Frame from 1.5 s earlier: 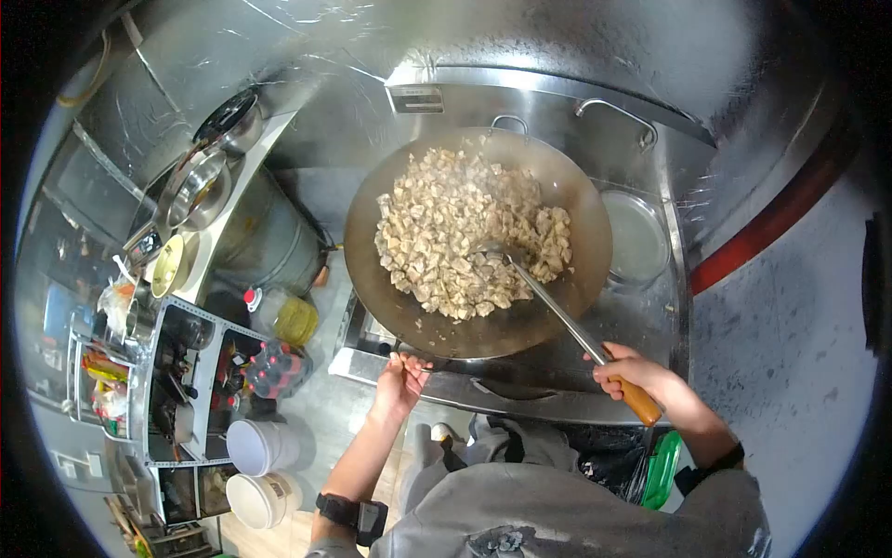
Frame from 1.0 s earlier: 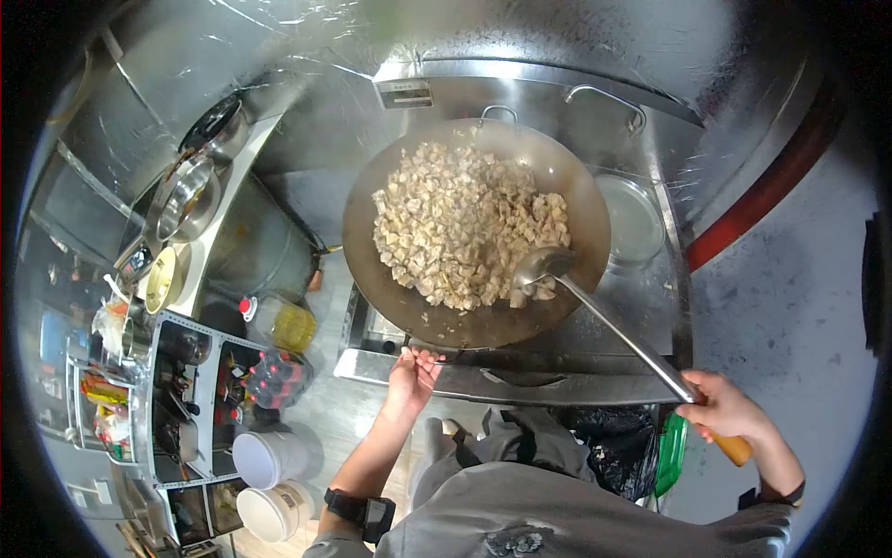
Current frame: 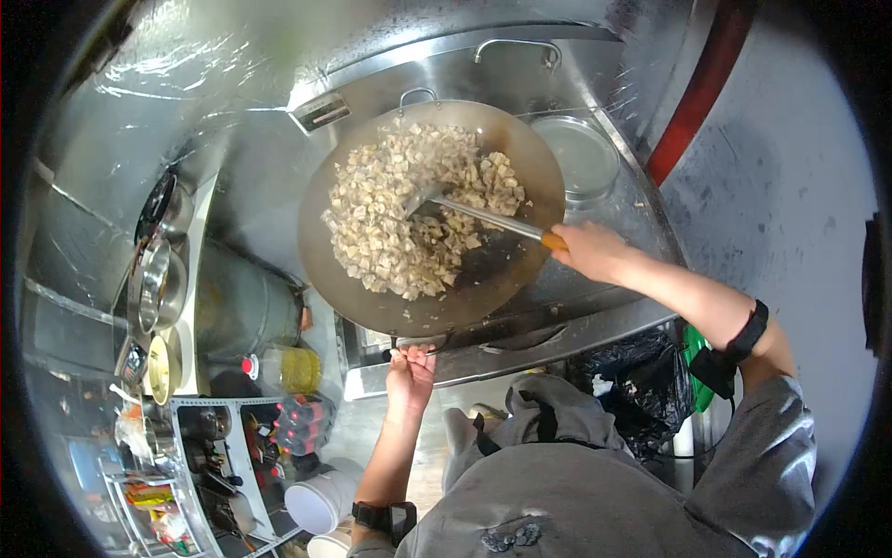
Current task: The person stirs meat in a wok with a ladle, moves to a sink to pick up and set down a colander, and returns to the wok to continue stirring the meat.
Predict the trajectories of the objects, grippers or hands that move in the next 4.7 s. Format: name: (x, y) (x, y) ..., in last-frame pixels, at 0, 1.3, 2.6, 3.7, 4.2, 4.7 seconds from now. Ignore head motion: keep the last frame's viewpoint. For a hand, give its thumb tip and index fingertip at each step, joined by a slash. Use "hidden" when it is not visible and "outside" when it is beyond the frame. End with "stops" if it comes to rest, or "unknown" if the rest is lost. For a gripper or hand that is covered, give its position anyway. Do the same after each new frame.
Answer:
long steel ladle with wooden handle: (488, 218) (513, 155) (424, 155) (415, 161) (467, 241) (570, 223)
right hand: (563, 252)/(561, 231) (553, 224)/(555, 215) (499, 178)/(491, 169) (489, 184)/(488, 174) (566, 273)/(565, 268) (732, 301)/(738, 275)

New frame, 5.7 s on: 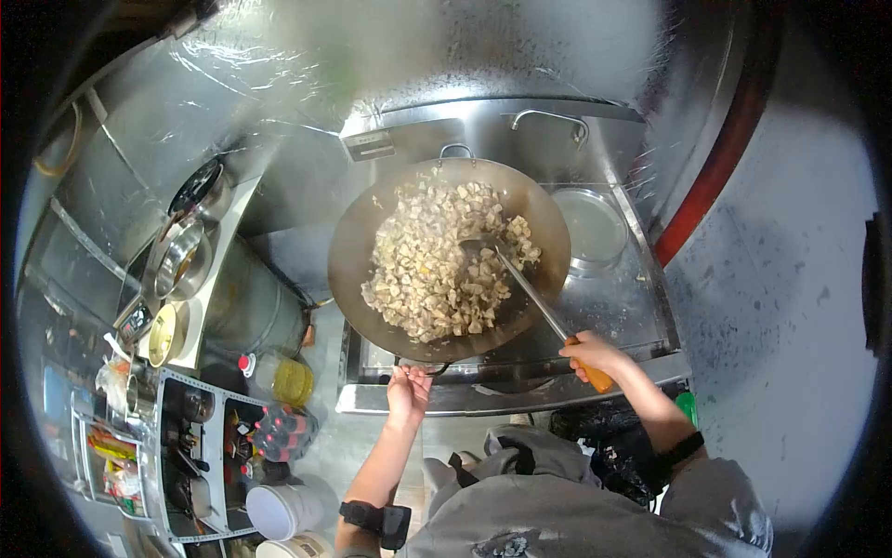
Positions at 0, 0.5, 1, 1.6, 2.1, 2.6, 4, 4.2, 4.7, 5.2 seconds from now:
long steel ladle with wooden handle: (535, 301) (506, 315) hidden hidden hidden hidden hidden hidden hidden hidden
large metal wok with meat: (449, 261) (418, 270) stops
left hand: (395, 365)/(407, 370) (380, 394)/(398, 387) outside outside unknown
right hand: (562, 351)/(569, 352) (544, 366)/(544, 361) (284, 445)/(281, 414) outside unknown

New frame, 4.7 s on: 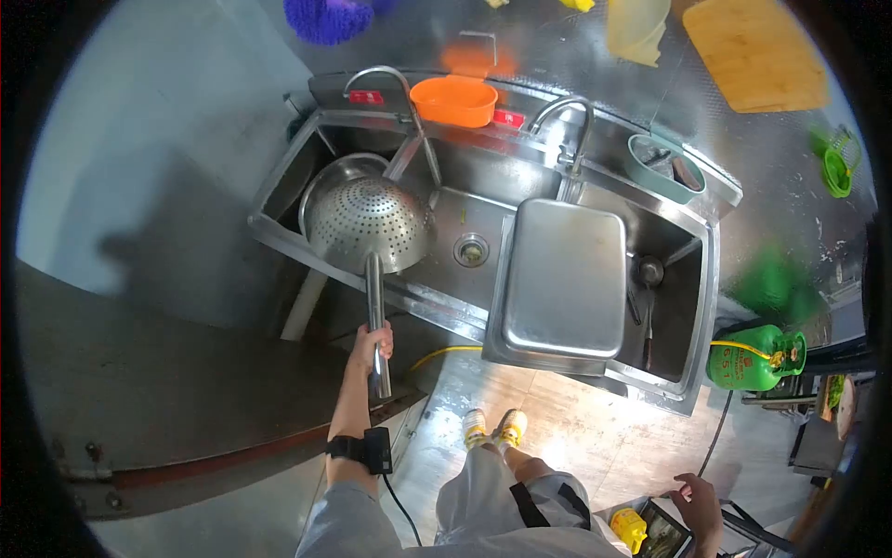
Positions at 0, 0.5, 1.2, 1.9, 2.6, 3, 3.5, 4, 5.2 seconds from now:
perforated steel colander with long handle: (369, 233) (378, 257) (395, 263) hidden hidden hidden hidden hidden hidden
left hand: (391, 330)/(388, 327) (406, 350)/(405, 346) (414, 352)/(403, 341) (409, 548)/(408, 548) outside outside outside unknown
right hand: (674, 496)/(680, 482) (643, 512)/(650, 496) (637, 527)/(645, 511) (559, 515)/(561, 505) outside unknown

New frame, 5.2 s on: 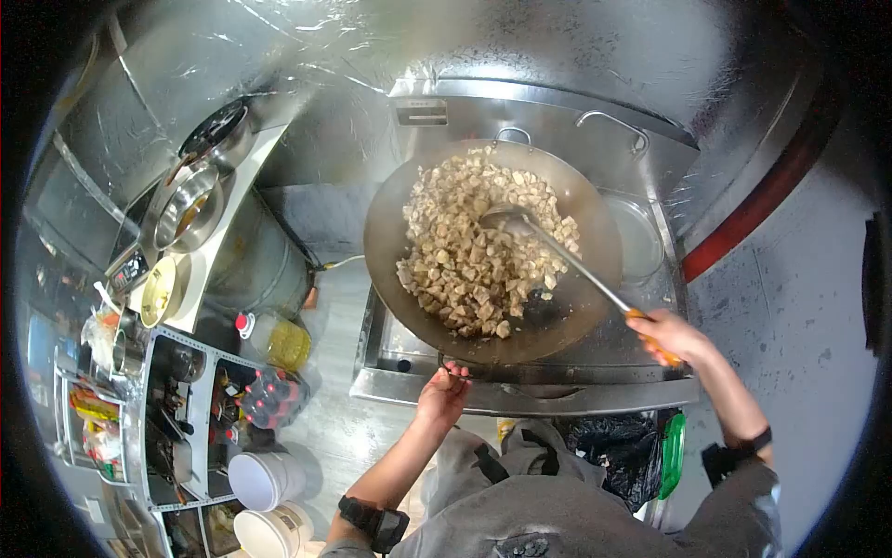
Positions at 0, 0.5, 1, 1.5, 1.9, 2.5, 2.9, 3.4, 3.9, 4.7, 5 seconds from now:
long steel ladle with wooden handle: (578, 268) (532, 392) (497, 277) (477, 379) (476, 287) (544, 227) (502, 252) (580, 265) (511, 266) (567, 207) (532, 274)
right hand: (632, 321)/(647, 337) (648, 452)/(665, 473) (538, 316)/(555, 339) (580, 438)/(605, 459) (506, 327)/(522, 346) (598, 295)/(610, 307) (540, 308)/(551, 308) (630, 333)/(635, 337) (543, 317)/(550, 319) (594, 253)/(603, 262) (561, 325)/(571, 330)

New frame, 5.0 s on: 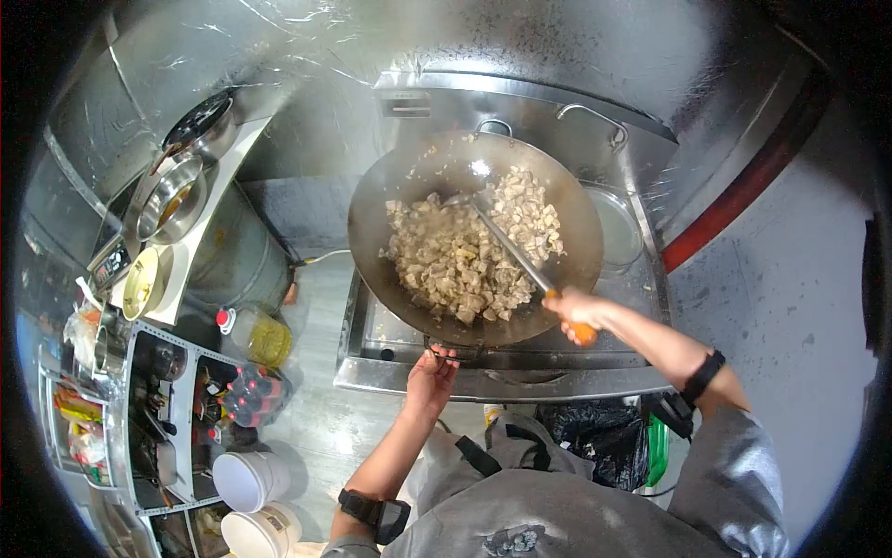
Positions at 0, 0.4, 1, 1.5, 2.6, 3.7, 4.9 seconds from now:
long steel ladle with wooden handle: (516, 255) (583, 271) (526, 273) (626, 285) (589, 235) (655, 226) (529, 318)
large metal wok with meat: (475, 239) (474, 237) (472, 241) (468, 237) (488, 236) (495, 232) (462, 247)
right hand: (545, 305)/(555, 310) (636, 343)/(642, 347) (550, 326)/(561, 331) (716, 381)/(725, 376) (618, 304)/(625, 309) (734, 239)/(728, 224) (564, 364)/(582, 381)

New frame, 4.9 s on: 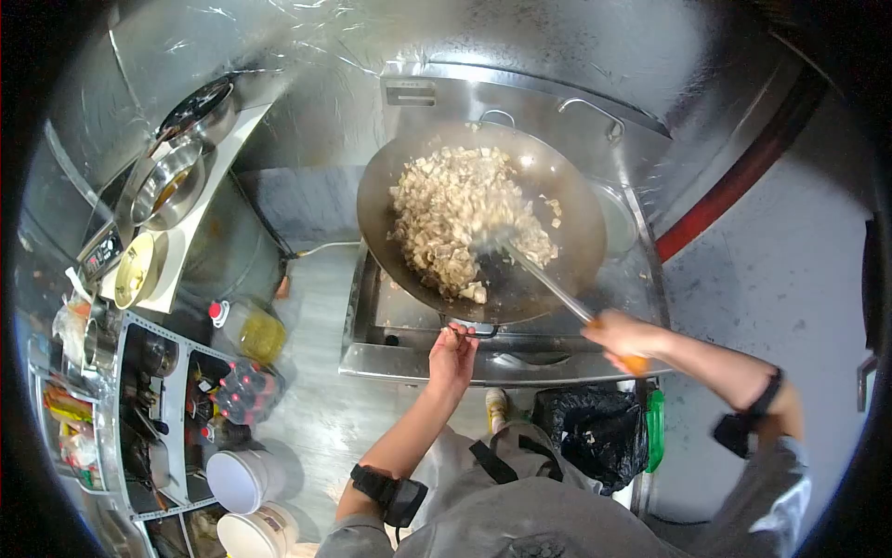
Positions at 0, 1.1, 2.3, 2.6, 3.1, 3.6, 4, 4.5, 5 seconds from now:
long steel ladle with wooden handle: (552, 289) (574, 288) (551, 277) (594, 265) (597, 252) (604, 252) (601, 250) (601, 248) (576, 172)
large metal wok with meat: (481, 223) (500, 217) (485, 225) (505, 217) (516, 216) (516, 213) (514, 213) stops
right hand: (587, 332)/(604, 348) (628, 326)/(624, 343) (606, 348)/(617, 349) (643, 343)/(643, 336) (635, 318)/(638, 319) (628, 324)/(633, 325) (627, 324)/(633, 324) (626, 325)/(631, 325) (616, 229)/(617, 228)

